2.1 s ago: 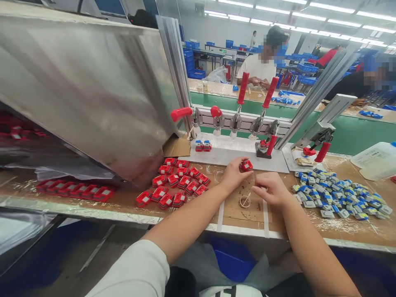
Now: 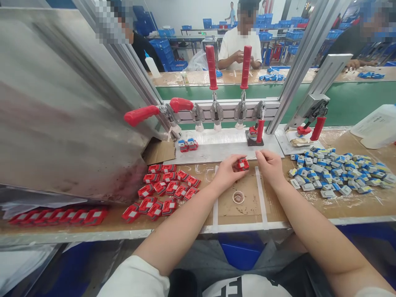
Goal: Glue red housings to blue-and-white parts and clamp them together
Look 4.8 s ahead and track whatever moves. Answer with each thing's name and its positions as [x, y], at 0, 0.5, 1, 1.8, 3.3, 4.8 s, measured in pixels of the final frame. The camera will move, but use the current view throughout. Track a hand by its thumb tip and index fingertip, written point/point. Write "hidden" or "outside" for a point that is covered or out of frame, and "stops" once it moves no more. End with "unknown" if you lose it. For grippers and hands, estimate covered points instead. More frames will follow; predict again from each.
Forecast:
thin glue applicator stick: [252, 160] [248, 173] [239, 192] [247, 160] [248, 161] [250, 164]
right hand: [257, 152]/[265, 164] [250, 166]/[264, 174] [240, 192]/[253, 191] [252, 154]/[258, 168] [254, 156]/[263, 168] [255, 160]/[267, 171]

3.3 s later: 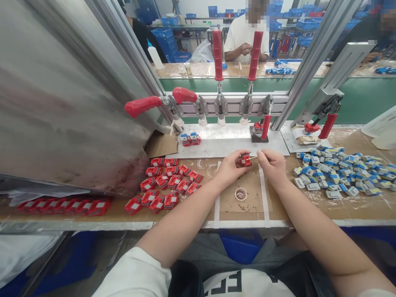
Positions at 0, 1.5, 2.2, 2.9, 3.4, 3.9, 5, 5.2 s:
red plastic housing: [244, 161] [244, 160] [240, 152] [238, 154] [241, 154] [241, 154] [246, 157] [245, 157]
thin glue applicator stick: [253, 158] [255, 161] [241, 191] stops
left hand: [250, 169]/[251, 154] [247, 167]/[250, 154] [247, 156]/[242, 144] [248, 168]/[239, 148] [249, 163]/[242, 147] [248, 163]/[242, 147] [245, 161]/[247, 155] [248, 163]/[246, 154]
right hand: [259, 153]/[268, 165] [260, 157]/[272, 168] [282, 167]/[291, 170] unknown

